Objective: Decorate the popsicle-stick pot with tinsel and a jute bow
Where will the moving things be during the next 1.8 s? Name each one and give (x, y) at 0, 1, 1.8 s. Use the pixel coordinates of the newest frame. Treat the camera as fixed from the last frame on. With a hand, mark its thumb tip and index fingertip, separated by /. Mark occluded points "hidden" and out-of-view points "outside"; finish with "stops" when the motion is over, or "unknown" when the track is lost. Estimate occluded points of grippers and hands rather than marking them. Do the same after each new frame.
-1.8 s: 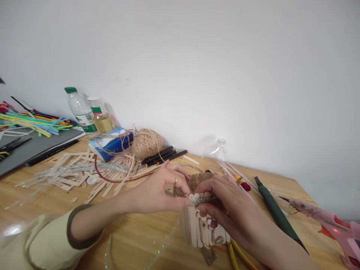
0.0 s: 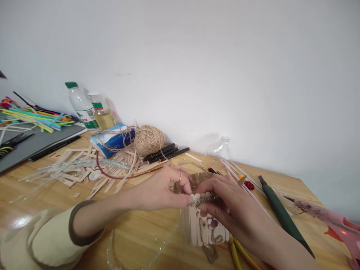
popsicle-stick pot with tinsel trim: (204, 212) (201, 205) (189, 208)
left hand: (194, 201)/(187, 204) (188, 185)/(191, 187) (189, 192)/(186, 192)
right hand: (202, 199)/(199, 202) (216, 187)/(216, 185) (211, 189)/(211, 189)

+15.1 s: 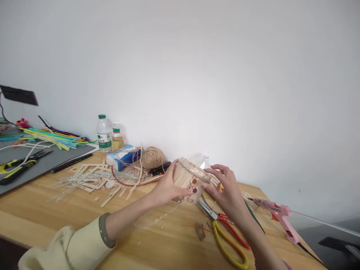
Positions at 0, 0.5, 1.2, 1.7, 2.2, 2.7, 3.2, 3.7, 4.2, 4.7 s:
popsicle-stick pot with tinsel trim: (190, 180) (189, 180) (193, 182) (188, 179) (193, 181) (189, 185) (190, 190) (193, 182) (194, 188) (189, 191)
left hand: (194, 193)/(180, 159) (199, 195)/(179, 161) (189, 185)/(183, 166) (182, 180)/(184, 169) (179, 175)/(176, 160) (193, 191)/(189, 183) (193, 198)/(185, 191) (193, 185)/(188, 179) (194, 195)/(192, 187) unknown
right hand: (203, 182)/(203, 173) (198, 176)/(195, 176) (232, 172)/(230, 180) (194, 201)/(209, 163) (194, 194)/(210, 164) (197, 195)/(194, 171) (201, 205)/(193, 178) (192, 201)/(212, 164) (200, 185)/(205, 172) (189, 200)/(193, 176)

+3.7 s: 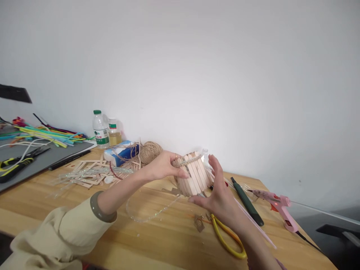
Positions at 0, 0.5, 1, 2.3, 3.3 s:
popsicle-stick pot with tinsel trim: (191, 175) (193, 181) (187, 184) (186, 171) (181, 167)
left hand: (190, 177)/(186, 172) (191, 188)/(190, 180) unknown
right hand: (190, 193)/(211, 156) (198, 178)/(203, 164) (187, 193)/(191, 169) unknown

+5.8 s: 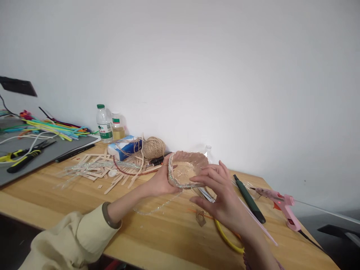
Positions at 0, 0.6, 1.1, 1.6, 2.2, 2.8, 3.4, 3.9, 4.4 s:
popsicle-stick pot with tinsel trim: (188, 170) (189, 171) (182, 165) (177, 160) (176, 161) (187, 169) (182, 173) (187, 173) (182, 171)
teal flower with yellow center: hidden hidden (303, 187) (303, 187) (275, 191) (231, 162) (181, 163) (177, 169) (189, 166)
right hand: (192, 193)/(190, 184) (188, 185)/(186, 189) (218, 226)/(211, 216) outside (264, 188)/(262, 184) (226, 158)/(226, 163) (189, 158)/(192, 161) (188, 160)/(192, 163) (200, 161)/(202, 160)

